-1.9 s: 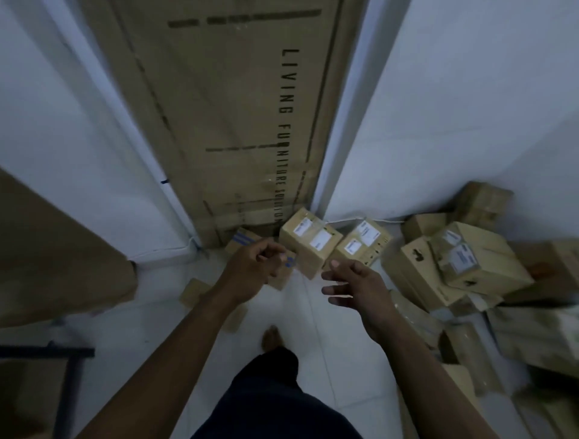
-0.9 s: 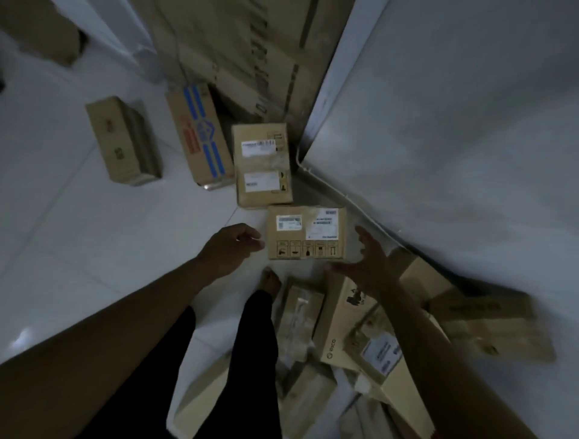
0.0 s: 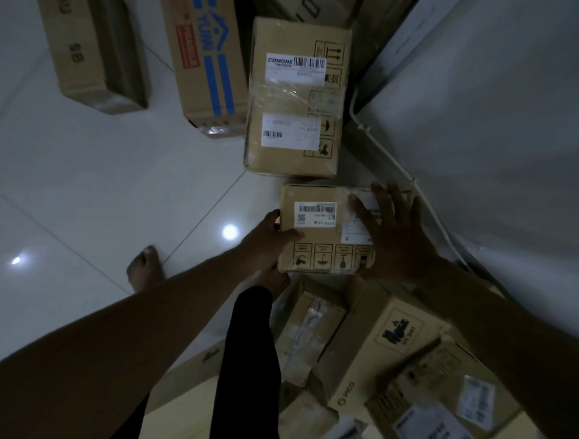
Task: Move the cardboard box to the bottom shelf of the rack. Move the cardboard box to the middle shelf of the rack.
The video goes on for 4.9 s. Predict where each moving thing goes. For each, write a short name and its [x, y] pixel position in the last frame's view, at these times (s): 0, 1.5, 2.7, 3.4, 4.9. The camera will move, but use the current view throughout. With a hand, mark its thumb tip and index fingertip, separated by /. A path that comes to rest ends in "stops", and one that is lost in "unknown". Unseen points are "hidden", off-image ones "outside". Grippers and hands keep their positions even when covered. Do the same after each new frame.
small cardboard box with two white labels: [337, 229] outside outside outside outside
left hand: [299, 235]/[286, 214] outside outside outside outside
right hand: [358, 282]/[356, 197] outside outside outside outside

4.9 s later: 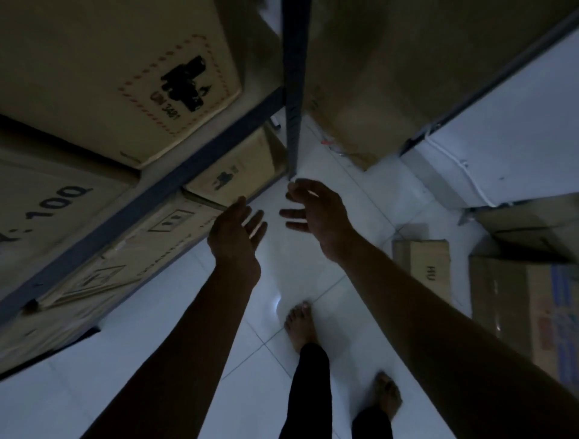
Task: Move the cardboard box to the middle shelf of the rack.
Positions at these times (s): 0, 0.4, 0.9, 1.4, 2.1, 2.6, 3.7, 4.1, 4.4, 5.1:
left hand: [236, 206]/[243, 200] [444, 284]/[446, 277] outside outside outside unknown
right hand: [290, 187]/[292, 183] [453, 290]/[450, 279] outside outside outside unknown

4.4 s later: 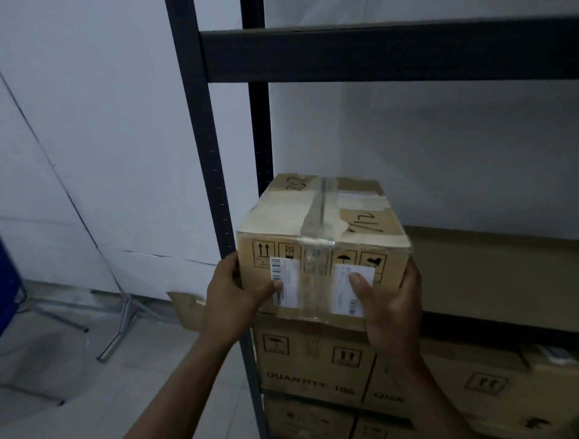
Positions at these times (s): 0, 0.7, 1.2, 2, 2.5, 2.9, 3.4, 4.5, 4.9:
clear-taped cardboard box with handwritten numbers: [323, 249] [307, 229] [307, 231] [304, 236] stops
left hand: [277, 282]/[254, 255] [254, 258]/[244, 234] [254, 258]/[237, 235] outside unknown
right hand: [356, 277]/[392, 248] [340, 260]/[353, 242] [336, 271]/[353, 260] outside unknown

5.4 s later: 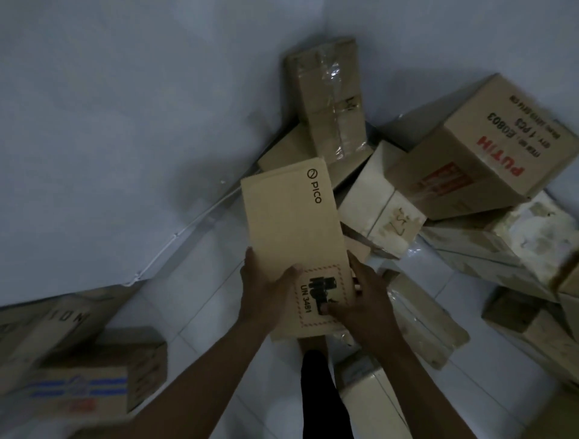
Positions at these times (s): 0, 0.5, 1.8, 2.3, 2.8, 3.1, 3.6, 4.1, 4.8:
PICO cardboard box with a tilted label: [297, 246] [261, 260] hidden hidden hidden hidden hidden hidden hidden
left hand: [300, 262]/[268, 246] [230, 242]/[199, 256] unknown
right hand: [321, 308]/[337, 251] [299, 254]/[327, 242] unknown

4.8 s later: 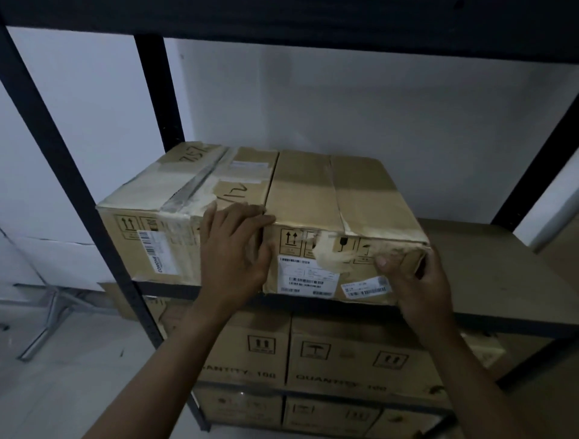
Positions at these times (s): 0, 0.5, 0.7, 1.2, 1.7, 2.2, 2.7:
PICO cardboard box with a tilted label: [339, 226] [338, 239] stops
left hand: [268, 239]/[267, 219] outside outside unknown
right hand: [381, 259]/[401, 236] outside/[459, 420] outside unknown

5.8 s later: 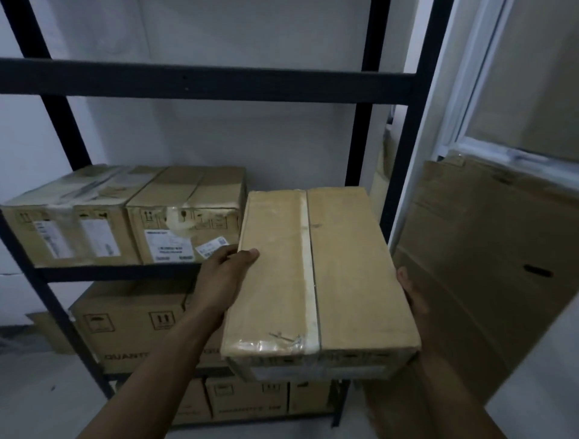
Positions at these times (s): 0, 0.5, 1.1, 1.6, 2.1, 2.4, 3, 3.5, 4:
PICO cardboard box with a pale seam stripe: [318, 282] [306, 230] [294, 208] [283, 201] [282, 202] [280, 202] [262, 235] hidden hidden
left hand: [253, 249]/[253, 247] [264, 223]/[258, 203] [270, 231]/[251, 214] [249, 212]/[246, 197] [246, 210]/[244, 195] [244, 212]/[243, 199] [273, 345]/[282, 336] unknown

